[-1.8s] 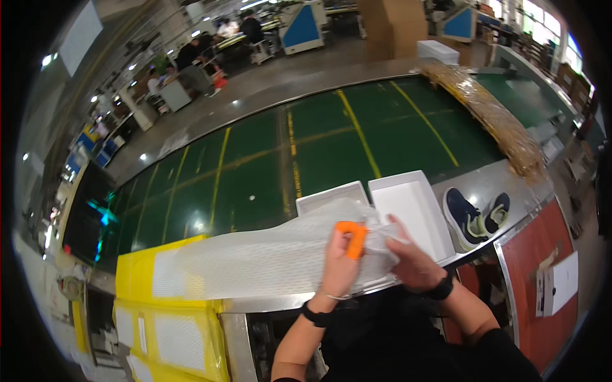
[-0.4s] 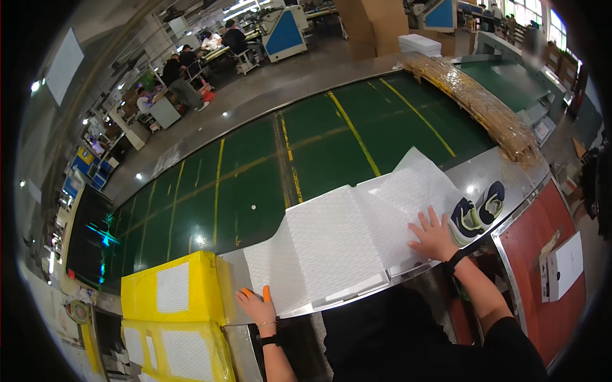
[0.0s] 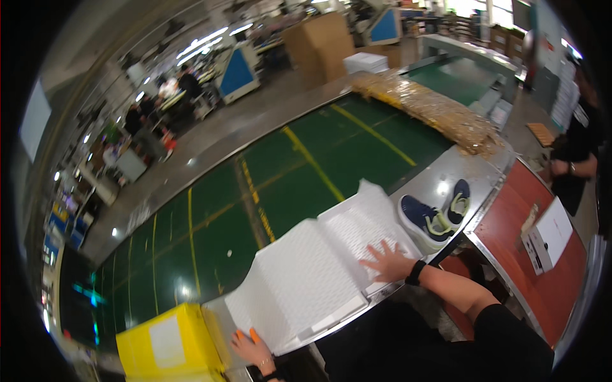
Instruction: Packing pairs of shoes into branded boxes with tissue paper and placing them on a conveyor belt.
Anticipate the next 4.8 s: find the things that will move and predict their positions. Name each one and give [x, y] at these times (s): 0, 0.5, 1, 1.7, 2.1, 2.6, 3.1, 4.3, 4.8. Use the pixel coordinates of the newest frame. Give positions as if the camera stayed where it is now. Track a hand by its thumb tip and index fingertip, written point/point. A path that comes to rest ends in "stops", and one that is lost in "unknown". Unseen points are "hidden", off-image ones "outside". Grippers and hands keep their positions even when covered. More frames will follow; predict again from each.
white tissue paper sheet: [308, 272] [324, 258] [324, 256] [333, 250] [319, 264] [312, 277] [331, 257] [331, 261] [305, 285]
navy sneaker: [458, 202] [458, 202] [449, 197] [447, 195] [440, 196] [452, 206] [450, 204] [454, 209] [341, 255]
left hand: [252, 332]/[239, 333] [253, 334]/[241, 338] [250, 333]/[238, 336] [254, 335]/[243, 340] [253, 341]/[245, 348] [255, 337]/[241, 338] [258, 338]/[246, 341] [250, 339]/[236, 345] [249, 344]/[241, 345]
right hand: [374, 282]/[364, 264] [431, 216]/[435, 195] [437, 221]/[436, 212] [433, 217]/[432, 209] [429, 217]/[428, 211] [449, 210]/[454, 189] [439, 213]/[445, 199] [453, 209]/[461, 195] [352, 246]/[350, 229]

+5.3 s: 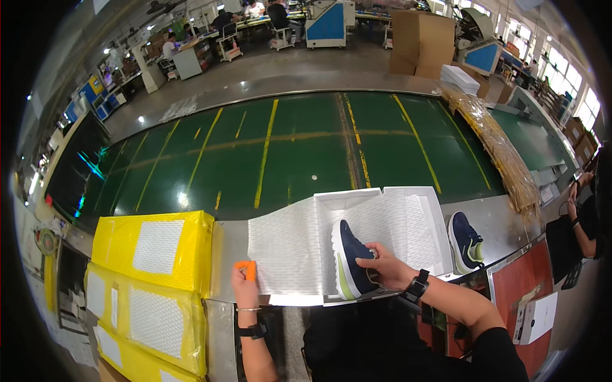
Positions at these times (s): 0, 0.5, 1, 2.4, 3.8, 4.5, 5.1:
white tissue paper sheet: [320, 246] [318, 243] [333, 239] [402, 224] [364, 222] [358, 242] [448, 273]
navy sneaker: [352, 260] [337, 260] [342, 259] hidden hidden hidden hidden
navy sneaker: [466, 243] [466, 243] [466, 243] [360, 237] hidden hidden hidden
white GEOX shoebox lid: [417, 231] [417, 231] [417, 231] [417, 231] [417, 231] [424, 221] [425, 167]
left hand: [254, 265]/[251, 266] [280, 272]/[294, 258] [272, 272]/[273, 257] [381, 257]/[379, 240] [327, 245]/[319, 229] [349, 270]/[339, 225] [303, 208]/[318, 188]
right hand: [357, 261]/[361, 249] [342, 266]/[343, 252] [366, 285]/[357, 257] [417, 273]/[435, 242] [363, 274]/[353, 246] [384, 236]/[381, 225] [431, 236]/[416, 202]

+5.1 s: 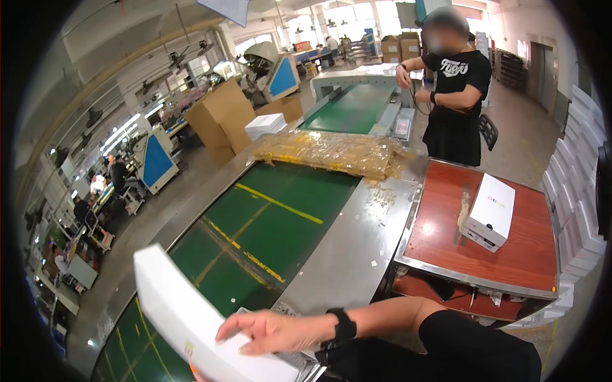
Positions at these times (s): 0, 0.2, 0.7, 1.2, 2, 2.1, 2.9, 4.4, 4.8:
white shoebox base: [282, 349] [282, 349] [282, 349] [279, 347] [279, 348] [278, 335] [361, 112] hidden hidden
white GEOX shoebox lid: [196, 320] [206, 360] [254, 350] [262, 348] [268, 330] [269, 318] [361, 102] hidden hidden
left hand: [192, 371]/[197, 348] outside/[210, 377] [260, 369]/[248, 364] [266, 361]/[253, 360] outside/[260, 381] outside [308, 366]/[286, 359] [303, 364]/[283, 359] [302, 365]/[282, 358]
right hand: [241, 354]/[216, 339] [246, 379]/[221, 360] [292, 344]/[288, 325] [299, 332]/[290, 322] [330, 325]/[313, 334] [333, 311]/[315, 320] [406, 174]/[398, 171] [440, 176]/[424, 172] [452, 170]/[443, 168]

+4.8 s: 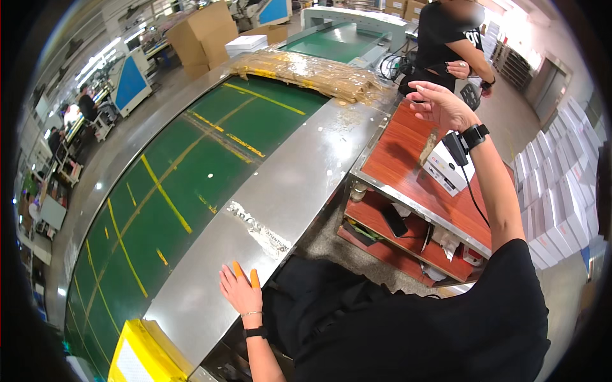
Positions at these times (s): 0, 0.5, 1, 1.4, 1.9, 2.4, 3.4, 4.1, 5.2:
black binder clip: hidden [453, 59] [459, 75] [436, 76] [431, 68] [428, 63] [434, 59] [434, 60] [441, 55]
black cable: hidden hidden [479, 97] [479, 97] [479, 97] [477, 80] [450, 99] [451, 103] [459, 109]
left hand: [253, 273]/[234, 264] [231, 261]/[223, 252] [278, 157]/[270, 151] [414, 96]/[409, 97] [429, 81]/[430, 81] [424, 71]/[424, 73] [434, 70]/[432, 66] [435, 75]/[433, 73] [443, 70]/[444, 67]
right hand: [419, 86]/[410, 86] [463, 95]/[460, 97] [462, 70]/[458, 74] [444, 78]/[437, 79] [437, 71]/[426, 69] [443, 62]/[442, 56] [457, 57]/[453, 50] [443, 72]/[441, 67] [451, 58]/[448, 54]

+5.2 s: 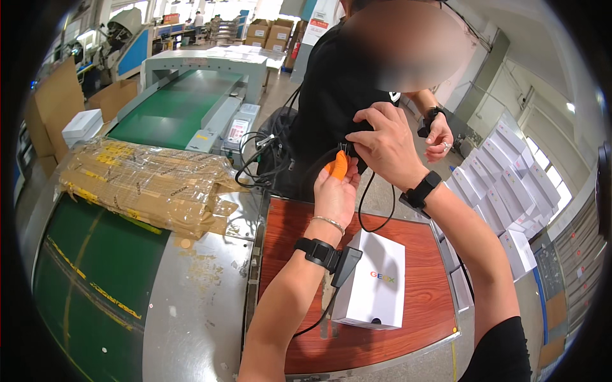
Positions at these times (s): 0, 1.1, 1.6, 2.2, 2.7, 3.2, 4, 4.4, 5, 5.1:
black cable: [373, 229] [363, 212] [350, 224] [358, 228] hidden hidden hidden hidden hidden hidden
left hand: [340, 163]/[341, 155] [329, 153]/[334, 150] [326, 153]/[328, 149] [310, 187]/[319, 185] [251, 275]/[259, 272] outside unknown
right hand: [360, 146]/[355, 140] [357, 163]/[357, 151] [350, 162]/[351, 155] [361, 164]/[362, 160] [378, 178]/[377, 173] outside outside outside unknown

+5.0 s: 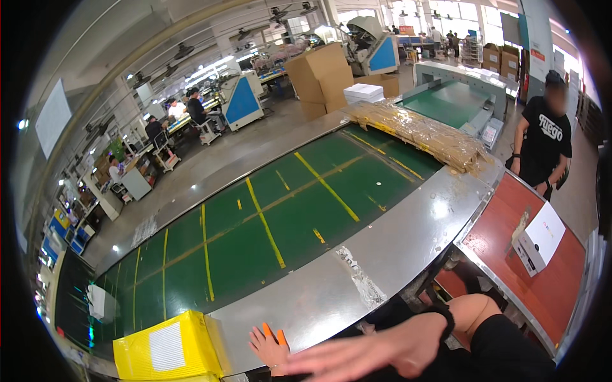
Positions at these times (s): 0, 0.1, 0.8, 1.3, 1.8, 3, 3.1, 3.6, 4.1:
right hand: [400, 379]/outside [480, 368]/outside [530, 339]/outside [387, 249]/[390, 237] [391, 260]/[401, 241] [388, 260]/[398, 242] [387, 260]/[397, 242] [386, 262]/[395, 242] [393, 262]/[401, 242]

